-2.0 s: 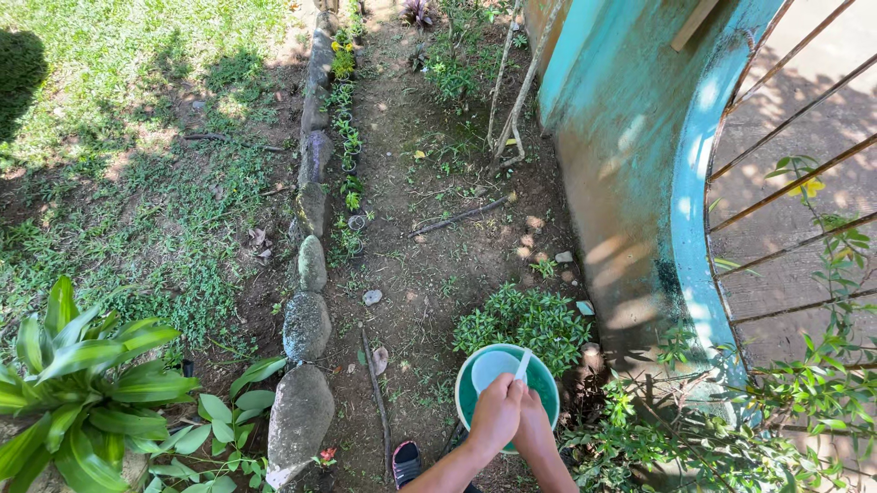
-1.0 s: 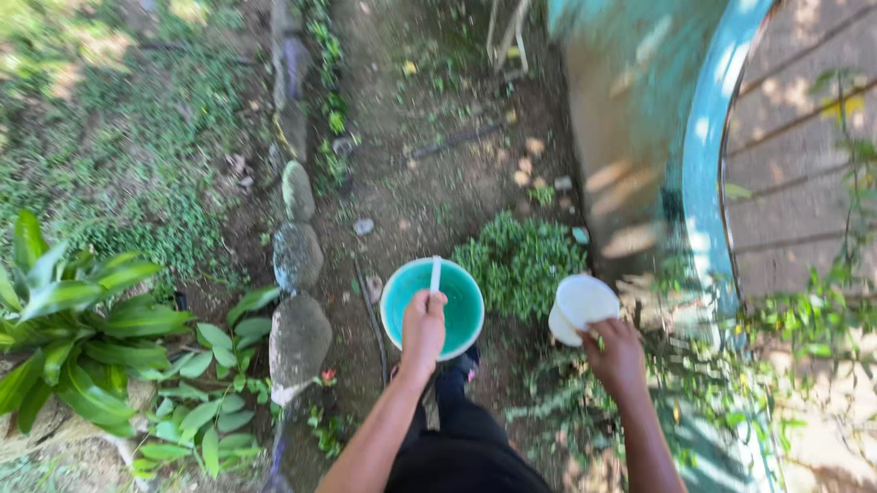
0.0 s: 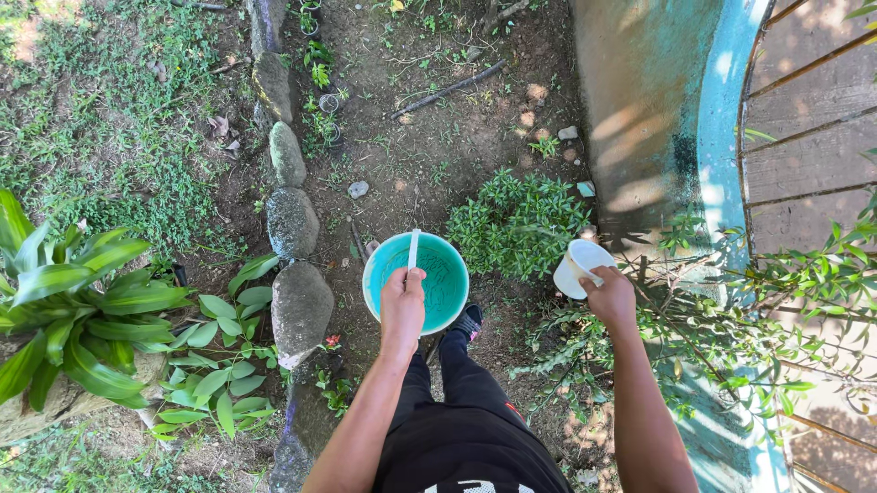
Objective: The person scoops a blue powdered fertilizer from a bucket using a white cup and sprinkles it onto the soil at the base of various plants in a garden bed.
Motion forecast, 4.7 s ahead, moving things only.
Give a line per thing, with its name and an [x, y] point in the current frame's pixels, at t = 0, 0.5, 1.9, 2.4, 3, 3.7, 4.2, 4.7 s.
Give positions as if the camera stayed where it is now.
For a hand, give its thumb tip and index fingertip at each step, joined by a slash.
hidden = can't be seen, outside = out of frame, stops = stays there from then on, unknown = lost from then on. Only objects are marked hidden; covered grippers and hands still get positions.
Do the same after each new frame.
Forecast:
white bucket with teal interior: [415, 283] [422, 284] [449, 232] [405, 110] [405, 35] outside outside outside
white plastic cup: [584, 268] [575, 264] [574, 254] [584, 150] [580, 156] [596, 93] [542, 70] outside
left hand: [414, 271]/[426, 275] [422, 273]/[432, 278] [458, 210]/[465, 219] [418, 103]/[424, 114] [413, 15]/[420, 34] outside outside outside
right hand: [582, 281]/[592, 273] [576, 271]/[576, 260] [572, 260]/[582, 260] [580, 161]/[592, 165] [578, 144]/[588, 145] [589, 92]/[599, 96] [534, 61]/[545, 60] outside

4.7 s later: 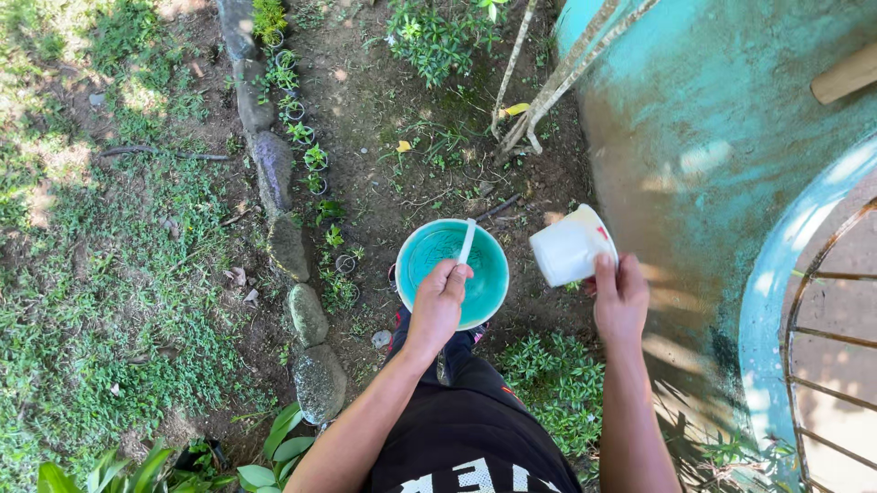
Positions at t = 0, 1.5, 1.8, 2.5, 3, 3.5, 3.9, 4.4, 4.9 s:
white bucket with teal interior: [452, 274] [450, 268] [427, 253] [399, 204] [372, 176] [375, 151] [393, 148] [397, 156] [401, 147]
white plastic cup: [573, 246] [453, 249] [452, 260] [524, 182] [540, 154] [572, 157] [566, 151] [611, 189] [603, 169]
left hand: [461, 268]/[470, 279] [464, 266]/[469, 267] [441, 243]/[447, 251] [409, 196]/[417, 206] [374, 168]/[385, 179] [377, 144]/[388, 156] [391, 142]/[402, 154] [400, 147]/[410, 157] [402, 137]/[413, 148]
right hand: [595, 256]/[590, 262] [461, 273]/[467, 269] [460, 297]/[458, 287] [530, 210]/[536, 202] [541, 149]/[546, 143] [571, 161]/[580, 157] [566, 152]/[574, 147] [610, 181]/[618, 174] [605, 170]/[615, 169]

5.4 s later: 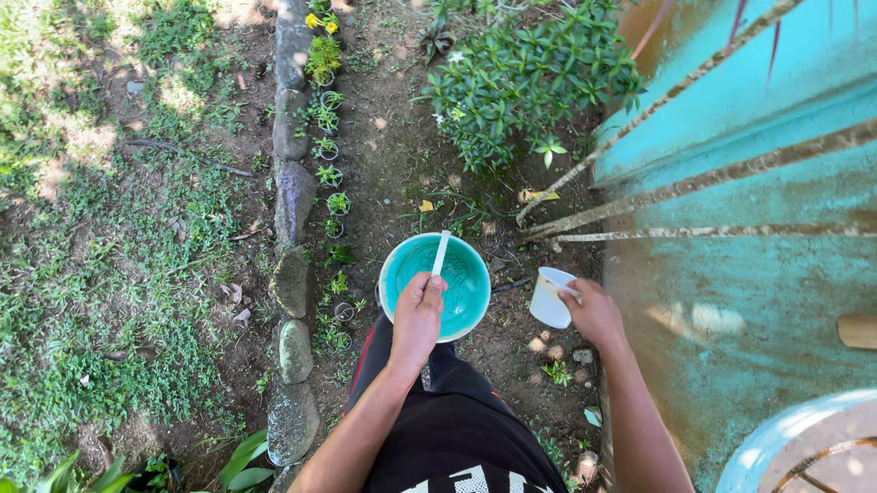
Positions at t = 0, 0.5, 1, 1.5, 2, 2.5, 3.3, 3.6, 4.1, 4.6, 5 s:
white bucket with teal interior: [434, 286] [408, 247] [396, 198] [399, 202] [383, 208] [321, 181] [324, 39] outside outside outside outside
white plastic cup: [555, 297] [517, 165] [445, 218] [439, 199] [398, 188] [334, 160] [320, 58] [345, 25] outside outside outside
left hand: [436, 278]/[446, 288] [422, 239]/[429, 247] [414, 190]/[422, 202] [417, 183]/[424, 197] [310, 169]/[304, 158] [278, 164]/[268, 165] [285, 31]/[275, 16] outside outside outside outside
right hand: [563, 291]/[572, 284] [541, 153]/[537, 160] [448, 253]/[451, 242] [454, 229]/[452, 218] [424, 215]/[420, 211] [372, 183]/[364, 173] [331, 59]/[343, 60] [350, 13]/[361, 24] outside outside outside

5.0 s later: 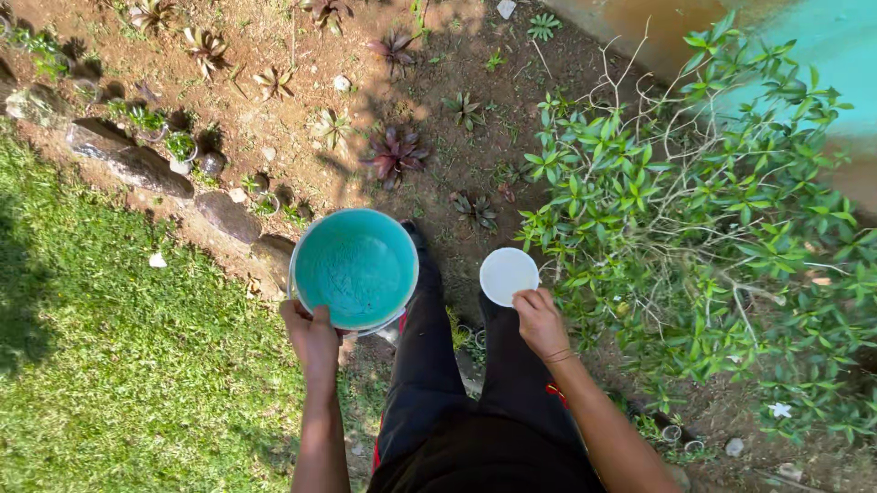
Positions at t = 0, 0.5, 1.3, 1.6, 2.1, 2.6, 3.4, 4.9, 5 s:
white bucket with teal interior: [355, 271] [327, 212] [364, 191] [362, 189] [355, 186] [344, 184] [354, 156] [302, 123] [297, 121]
white plastic cup: [508, 277] [456, 258] [477, 253] [492, 239] [515, 219] [523, 188] [562, 118] [478, 135] [476, 137]
left hand: [322, 304]/[310, 305] [289, 238]/[278, 232] [325, 207]/[318, 201] [324, 206]/[316, 198] [317, 205]/[308, 196] [306, 205]/[298, 195] [314, 178]/[306, 169] [270, 152]/[257, 148] [264, 151]/[251, 146]
right hand: [521, 309]/[513, 303] [458, 283]/[456, 275] [475, 274]/[475, 265] [485, 257]/[488, 254] [509, 225]/[517, 223] [519, 199]/[528, 200] [555, 129]/[565, 130] [482, 134]/[482, 128] [480, 134]/[480, 127]

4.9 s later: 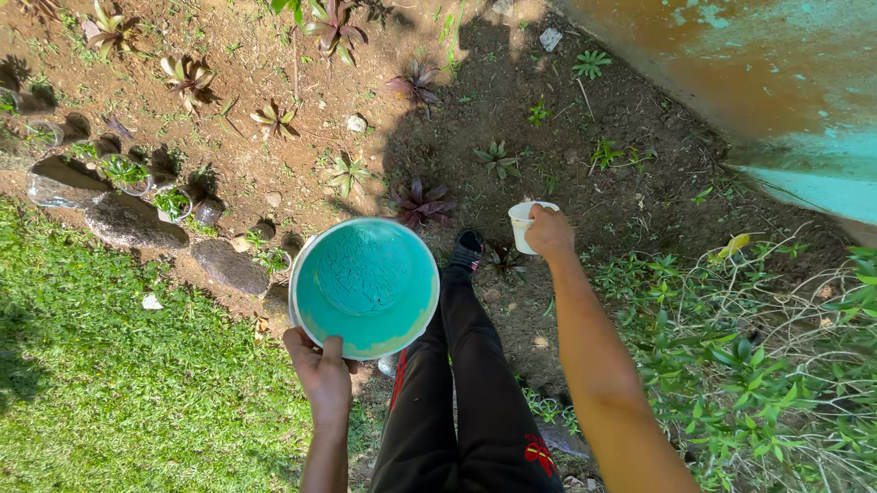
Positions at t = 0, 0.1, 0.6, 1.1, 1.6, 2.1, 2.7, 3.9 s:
white bucket with teal interior: [364, 288] [360, 288] [295, 278] [343, 262] [312, 267] [264, 238] [208, 227] [176, 229]
white plastic cup: [530, 226] [528, 226] [524, 217] [335, 273] [360, 257] [297, 266] [413, 279] [423, 234]
left hand: [335, 335]/[318, 329] [328, 335]/[311, 329] [269, 331]/[247, 331] [294, 299]/[279, 287] [278, 296]/[265, 273] [217, 256]/[206, 237] [159, 260]/[139, 246] [134, 266]/[111, 257]
right hand: [536, 227]/[535, 217] [533, 225]/[532, 214] [519, 248]/[529, 241] [352, 298]/[363, 284] [357, 257]/[357, 246] [310, 311]/[300, 303] [414, 312]/[411, 298] [425, 250]/[423, 237]

